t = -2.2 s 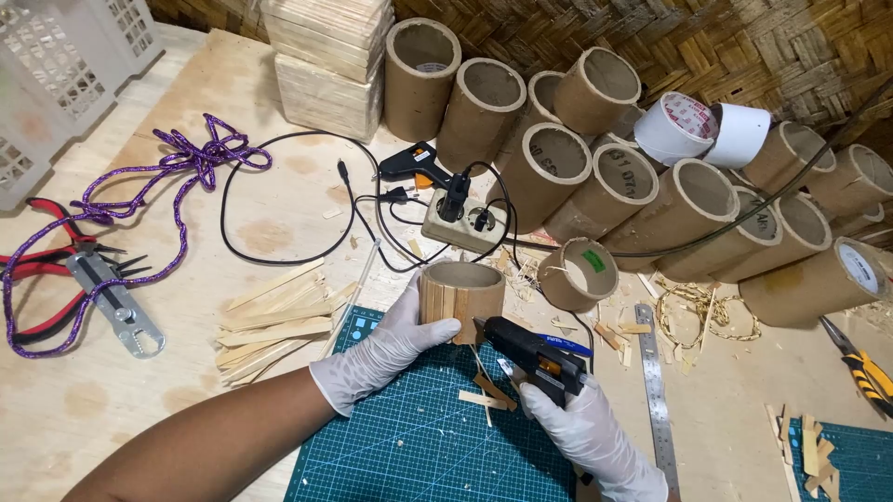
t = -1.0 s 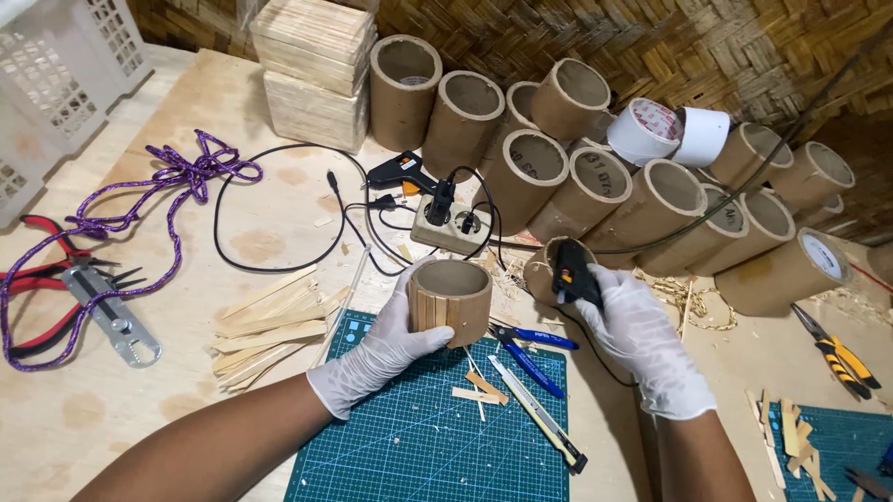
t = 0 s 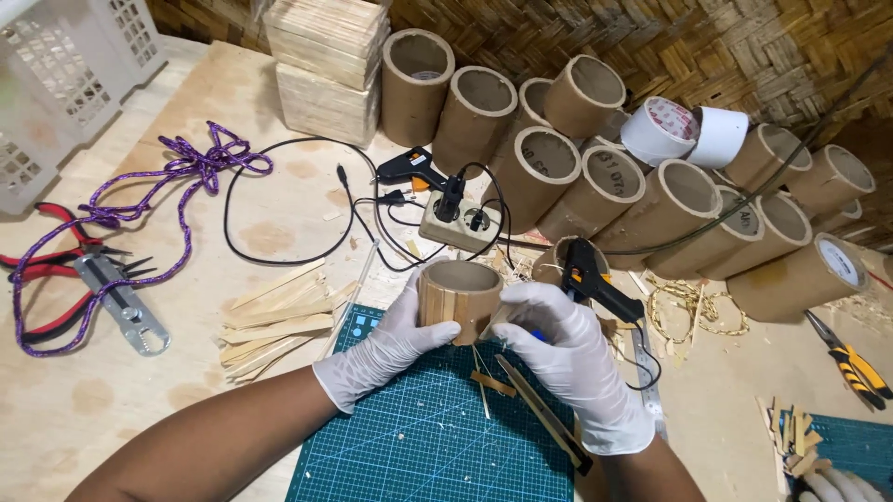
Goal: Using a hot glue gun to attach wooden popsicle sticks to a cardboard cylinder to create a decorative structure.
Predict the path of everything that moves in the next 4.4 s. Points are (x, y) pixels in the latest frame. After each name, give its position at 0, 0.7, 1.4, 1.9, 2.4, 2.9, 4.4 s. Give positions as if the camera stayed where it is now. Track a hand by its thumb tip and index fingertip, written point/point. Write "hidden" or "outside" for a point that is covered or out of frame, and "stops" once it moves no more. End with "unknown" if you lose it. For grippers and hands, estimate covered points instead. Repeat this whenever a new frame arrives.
black hot glue gun with orange trigger: (592, 280) (592, 280) (592, 280) (592, 280) (592, 280) (592, 280) (624, 336)
pale wooden popsicle stick: (493, 322) (481, 324) (478, 320) (476, 320) (476, 319) (476, 319) (452, 300)
left hand: (458, 330)/(448, 262) (472, 329)/(456, 264) (471, 330)/(456, 266) (474, 333)/(458, 267) (471, 333)/(455, 267) (468, 334)/(450, 266) (447, 311)/(452, 265)
right hand: (496, 331)/(501, 294) (485, 322)/(488, 291) (481, 320)/(482, 291) (478, 320)/(479, 289) (479, 319)/(481, 287) (479, 318)/(481, 288) (573, 368)/(576, 335)

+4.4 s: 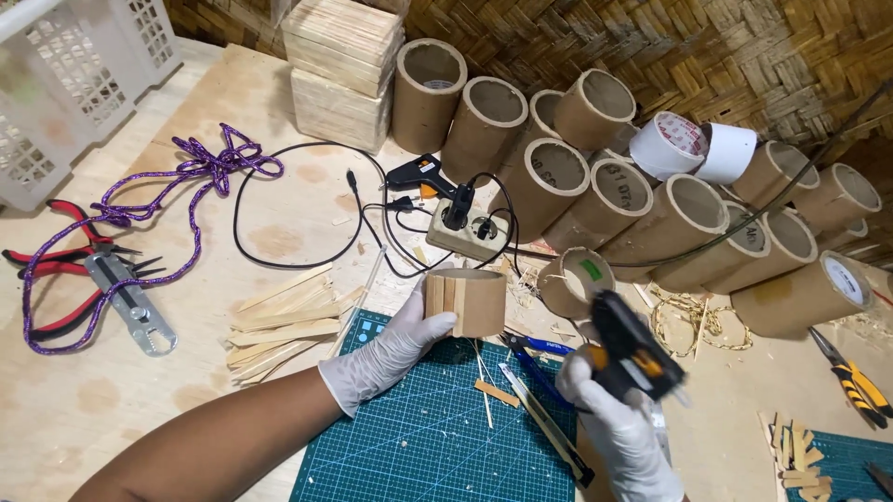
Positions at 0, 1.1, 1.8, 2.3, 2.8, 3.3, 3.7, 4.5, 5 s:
black hot glue gun with orange trigger: (631, 349) (550, 367) (545, 367) (544, 367) (540, 373) (605, 291) (610, 283) stops
pale wooden popsicle stick: (459, 307) (474, 327) (474, 327) (474, 326) (475, 327) (472, 323) (467, 316) (471, 319) (473, 323)
orange-brown wooden popsicle stick: (497, 393) (497, 393) (497, 393) (497, 393) (497, 393) (497, 393) (497, 393) (519, 321) (491, 326)
left hand: (455, 318)/(459, 271) (467, 337)/(454, 267) (467, 336)/(457, 270) (465, 335)/(455, 270) (466, 335)/(456, 270) (472, 338)/(451, 258) (460, 328)/(448, 262) (463, 331)/(448, 261) (466, 333)/(452, 263)
right hand: (579, 379)/(582, 345) (536, 396)/(532, 366) (531, 395)/(522, 376) (529, 397)/(522, 375) (524, 400)/(524, 390) (607, 328)/(623, 295) (523, 369)/(516, 346) (517, 325)/(519, 302) (499, 321)/(501, 304)

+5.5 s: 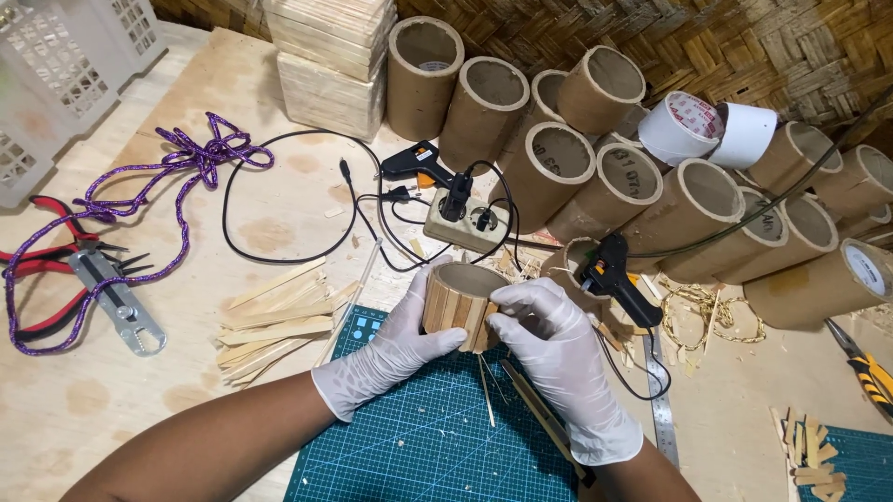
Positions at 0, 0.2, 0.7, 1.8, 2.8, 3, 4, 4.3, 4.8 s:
black hot glue gun with orange trigger: (615, 278) (615, 278) (615, 278) (615, 278) (615, 278) (615, 278) (606, 274) (662, 295) (554, 364)
pale wooden popsicle stick: (473, 323) (473, 325) (473, 325) (471, 319) (474, 319) (465, 318) (453, 321) (449, 307) (453, 316)
orange-brown wooden popsicle stick: (486, 326) (485, 326) (484, 326) (480, 323) (485, 322) (477, 322) (465, 325) (461, 313) (463, 325)
left hand: (471, 335)/(453, 257) (473, 337)/(453, 257) (472, 339)/(452, 259) (461, 331)/(445, 256) (471, 336)/(444, 252) (471, 339)/(437, 247) (461, 336)/(443, 250) (449, 328)/(446, 259) (455, 339)/(448, 261)
right hand: (490, 316)/(496, 294) (488, 318)/(496, 294) (488, 318)/(496, 294) (471, 354)/(487, 288) (498, 355)/(493, 281) (519, 350)/(498, 286) (611, 320)/(623, 271) (628, 335)/(623, 333) (544, 400)/(538, 403)

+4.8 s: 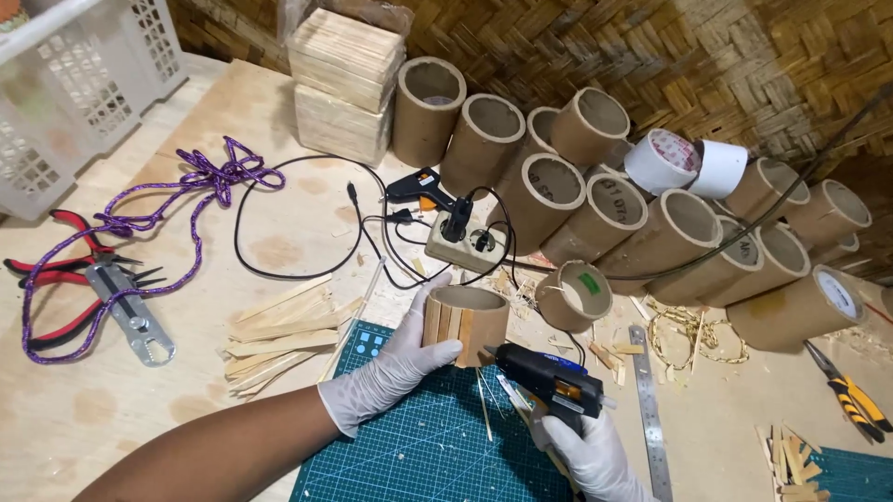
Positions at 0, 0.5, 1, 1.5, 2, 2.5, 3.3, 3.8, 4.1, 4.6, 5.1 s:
black hot glue gun with orange trigger: (550, 378) (542, 378) (541, 381) (540, 383) (531, 400) (605, 297) (596, 292) stops
right hand: (540, 414)/(534, 418) (536, 413)/(521, 389) (531, 412)/(520, 398) (532, 412)/(524, 385) (541, 440)/(536, 398) (602, 328)/(605, 302) (763, 461)/(760, 436) (789, 471)/(775, 443) (798, 460)/(787, 438) (596, 424)/(592, 412) (502, 433)/(470, 425)

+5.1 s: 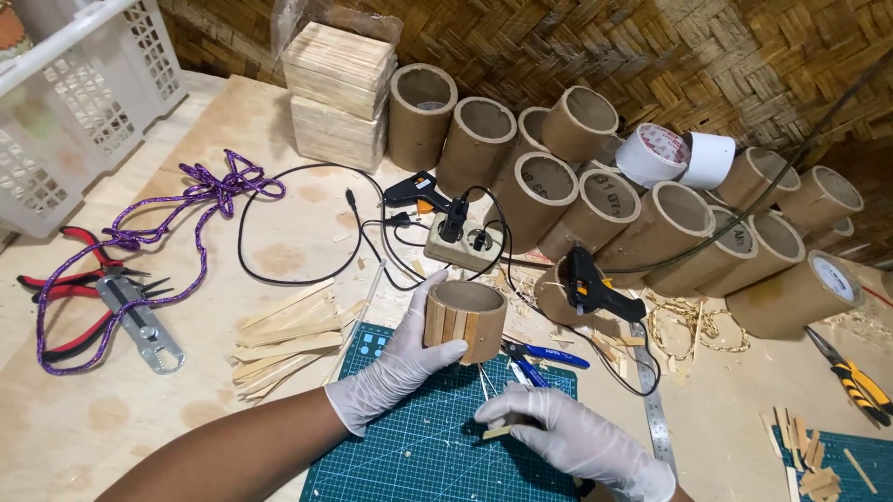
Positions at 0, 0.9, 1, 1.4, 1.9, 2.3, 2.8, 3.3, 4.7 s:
right hand: (506, 429)/(474, 422) (498, 347)/(497, 317) (496, 343)/(493, 315) (493, 343)/(489, 318) (490, 344)/(487, 317) (491, 344)/(488, 316) (490, 342)/(488, 313) (473, 379)/(488, 305) (472, 367)/(484, 306)

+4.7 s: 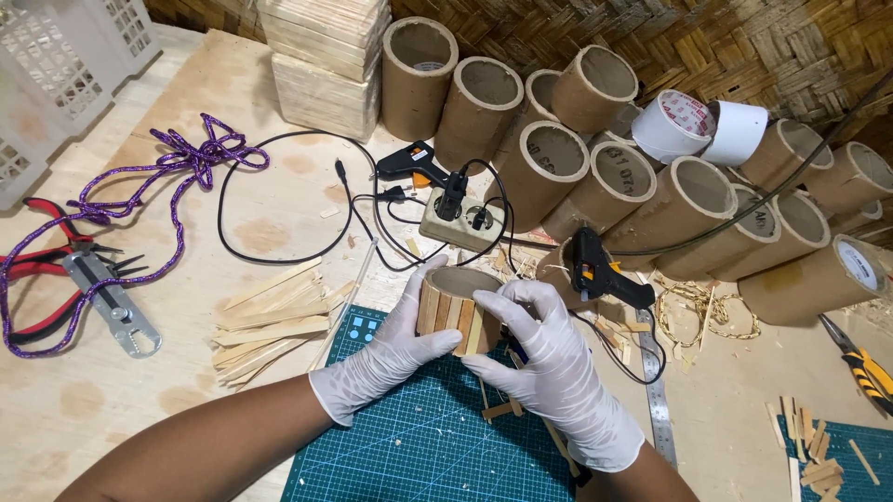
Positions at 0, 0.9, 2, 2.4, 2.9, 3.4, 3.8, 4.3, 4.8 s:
black hot glue gun with orange trigger: (600, 271) (600, 271) (563, 331) (553, 325) (546, 325) (544, 323) (542, 324) (543, 330) (544, 332)
pale wooden popsicle stick: (453, 318) (447, 323) (440, 313) stops
orange-brown wooden popsicle stick: (465, 326) (458, 333) (451, 317) stops
yellowish wooden popsicle stick: (474, 330) (471, 336) (461, 324) stops
right hand: (466, 357)/(480, 292) (610, 310)/(632, 247) (594, 368)/(571, 358) (561, 349)/(550, 350) (545, 345)/(531, 328) (546, 342)/(526, 325) (548, 348)/(530, 323) (545, 356)/(535, 336) (556, 365)/(533, 330)

